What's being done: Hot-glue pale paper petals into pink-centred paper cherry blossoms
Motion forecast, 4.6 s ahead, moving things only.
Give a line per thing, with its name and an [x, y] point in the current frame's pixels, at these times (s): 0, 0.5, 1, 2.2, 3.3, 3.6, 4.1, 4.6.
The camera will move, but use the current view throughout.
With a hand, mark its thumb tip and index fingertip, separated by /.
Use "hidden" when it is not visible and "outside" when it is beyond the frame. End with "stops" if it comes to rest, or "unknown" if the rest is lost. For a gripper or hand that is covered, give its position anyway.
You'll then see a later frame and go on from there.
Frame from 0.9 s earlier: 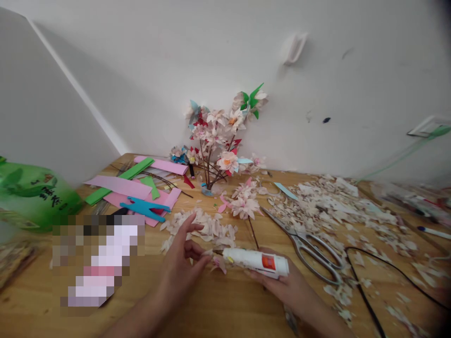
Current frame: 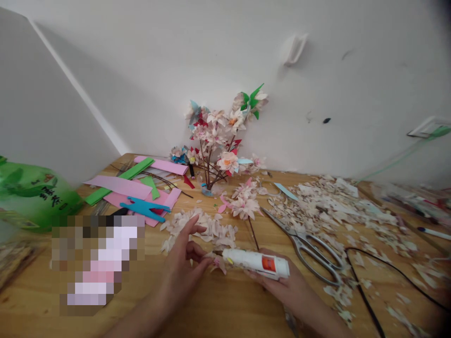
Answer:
white hot glue gun: [258, 263] [258, 264] [257, 265] [297, 246] stops
small pink-centred paper blossom: [218, 265] [218, 265] [218, 265] [218, 265] [244, 270] [238, 265] [233, 269] [226, 282]
pale paper petal: [209, 255] [210, 255] [210, 257] [210, 252] [211, 256] [215, 263] [220, 275] [222, 284]
left hand: [212, 254]/[198, 218] [212, 254]/[197, 217] [213, 254]/[198, 218] [210, 251]/[192, 215] [213, 256]/[197, 220] [217, 267]/[205, 229] [220, 283]/[213, 241] [216, 294]/[219, 258]
right hand: [251, 273]/[250, 268] [252, 272]/[253, 272] [254, 275]/[251, 272] [288, 254]/[286, 246] [260, 267]/[246, 253] [241, 267]/[241, 237] [232, 280]/[238, 243] [230, 291]/[232, 250]

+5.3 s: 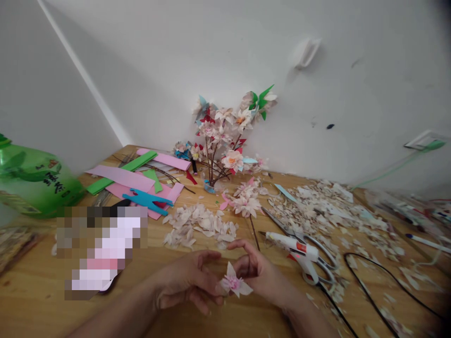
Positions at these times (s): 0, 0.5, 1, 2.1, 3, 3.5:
small pink-centred paper blossom: [235, 283] [237, 271] [234, 255] [231, 255] [235, 249] [228, 254]
pale paper petal: [225, 284] [227, 272] hidden hidden hidden hidden
left hand: [221, 293]/[225, 257] [222, 291]/[227, 249] [228, 259]/[207, 226] [230, 270]/[203, 227] [233, 282]/[205, 227] [212, 242]/[197, 216]
right hand: [231, 292]/[229, 252] [230, 284]/[229, 249] [230, 266]/[239, 240] [240, 256]/[248, 247] [245, 250]/[255, 245] [240, 255]/[244, 245]

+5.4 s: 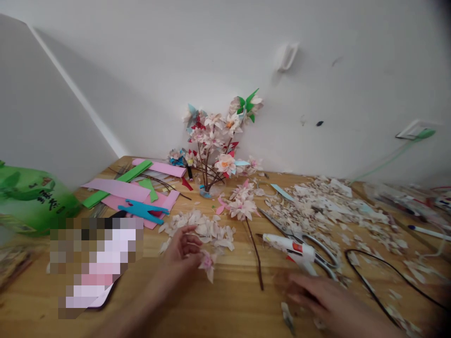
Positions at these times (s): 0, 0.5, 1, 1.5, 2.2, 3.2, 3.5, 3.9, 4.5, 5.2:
white hot glue gun: [292, 249] [290, 244] [288, 240] [268, 244] [265, 246] [262, 254] stops
small pink-centred paper blossom: [207, 264] [213, 279] stops
pale paper petal: hidden hidden hidden hidden [205, 235] [214, 241] stops
left hand: [203, 255]/[195, 229] [213, 277]/[211, 241] [194, 248]/[209, 228] [196, 240]/[202, 218] [202, 236]/[200, 218] [207, 241]/[204, 217] stops

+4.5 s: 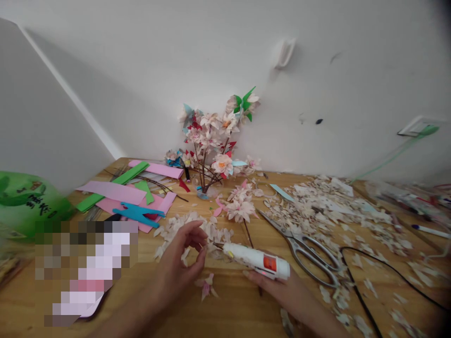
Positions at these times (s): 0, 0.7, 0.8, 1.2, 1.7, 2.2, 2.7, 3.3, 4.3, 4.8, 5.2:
white hot glue gun: [259, 260] [260, 262] [259, 263] [259, 260] [292, 243] [282, 248] stops
small pink-centred paper blossom: [206, 286] [206, 286] [206, 286] [206, 286] [206, 286] [206, 286] [205, 287] [228, 263] [216, 268] stops
pale paper petal: [210, 246] [209, 247] [209, 247] [209, 247] [203, 243] [195, 248] [193, 252] [196, 254] [207, 278] stops
left hand: [202, 249]/[202, 224] [201, 248]/[201, 223] [201, 248]/[201, 224] [202, 248]/[201, 224] [199, 244]/[194, 217] [192, 247]/[183, 221] [189, 248]/[182, 222] [194, 252]/[185, 228] [208, 272]/[199, 248] stops
right hand: [245, 271]/[247, 270] [246, 273]/[246, 270] [245, 275]/[247, 273] [246, 271]/[243, 265] [281, 250]/[276, 240] [296, 245]/[317, 221] [220, 283]/[202, 264] [221, 276]/[238, 241] [216, 275]/[233, 240] [215, 274]/[231, 240] [216, 276]/[230, 242]

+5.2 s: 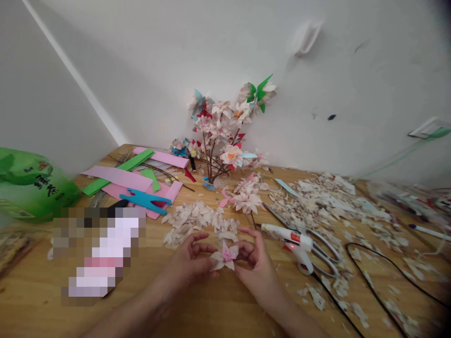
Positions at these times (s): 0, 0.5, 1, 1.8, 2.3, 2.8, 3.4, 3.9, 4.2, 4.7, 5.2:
small pink-centred paper blossom: [226, 255] [229, 252] [228, 254] [229, 267] [229, 267] [230, 273] [236, 254] [233, 256] [233, 259] [232, 260] [232, 253]
left hand: [219, 258]/[208, 236] [218, 258]/[210, 231] [226, 264]/[209, 228] [220, 264]/[211, 230] [223, 266]/[214, 231] [218, 267]/[214, 232] [227, 269]/[212, 230] [225, 259]/[206, 230] [226, 261]/[208, 229] [218, 266]/[208, 231] [223, 268]/[210, 225]
right hand: [225, 262]/[239, 231] [226, 261]/[241, 231] [223, 268]/[238, 233] [230, 273]/[240, 240] [231, 275]/[242, 236] [235, 279]/[245, 247] [228, 263]/[245, 232] [234, 261]/[252, 231] [237, 265]/[250, 233] [236, 267]/[246, 234] [239, 259]/[246, 227]

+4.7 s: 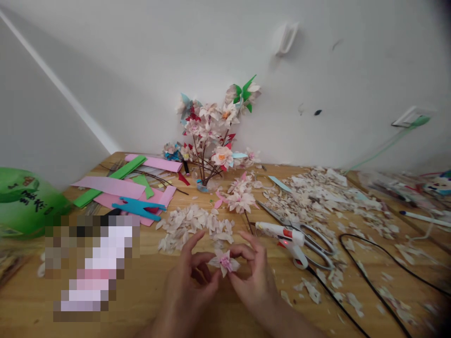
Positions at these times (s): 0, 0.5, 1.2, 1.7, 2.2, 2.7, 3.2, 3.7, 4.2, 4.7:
white hot glue gun: [283, 235] [283, 235] [283, 235] [283, 235] [283, 235] [283, 235] [283, 235] [283, 235] [282, 234] [302, 222]
small pink-centred paper blossom: [225, 262] [226, 255] [223, 263] [223, 264] [220, 266] [219, 268] [173, 220] [215, 268] [213, 275] hidden
left hand: [213, 268]/[202, 234] [218, 271]/[202, 229] [168, 218]/[162, 213] [195, 234]/[195, 229] [197, 235]/[200, 243] [212, 259]/[202, 230] [161, 215]/[154, 197] [210, 259]/[202, 230] [201, 261]/[204, 232] [201, 234]/[199, 212]
right hand: [231, 268]/[238, 234] [234, 260]/[239, 228] [235, 268]/[223, 237] [231, 270]/[223, 234] [231, 267]/[222, 230] [228, 267]/[224, 230] [270, 278]/[267, 285] [322, 267]/[312, 242] [280, 245]/[279, 243] [288, 234]/[280, 223]

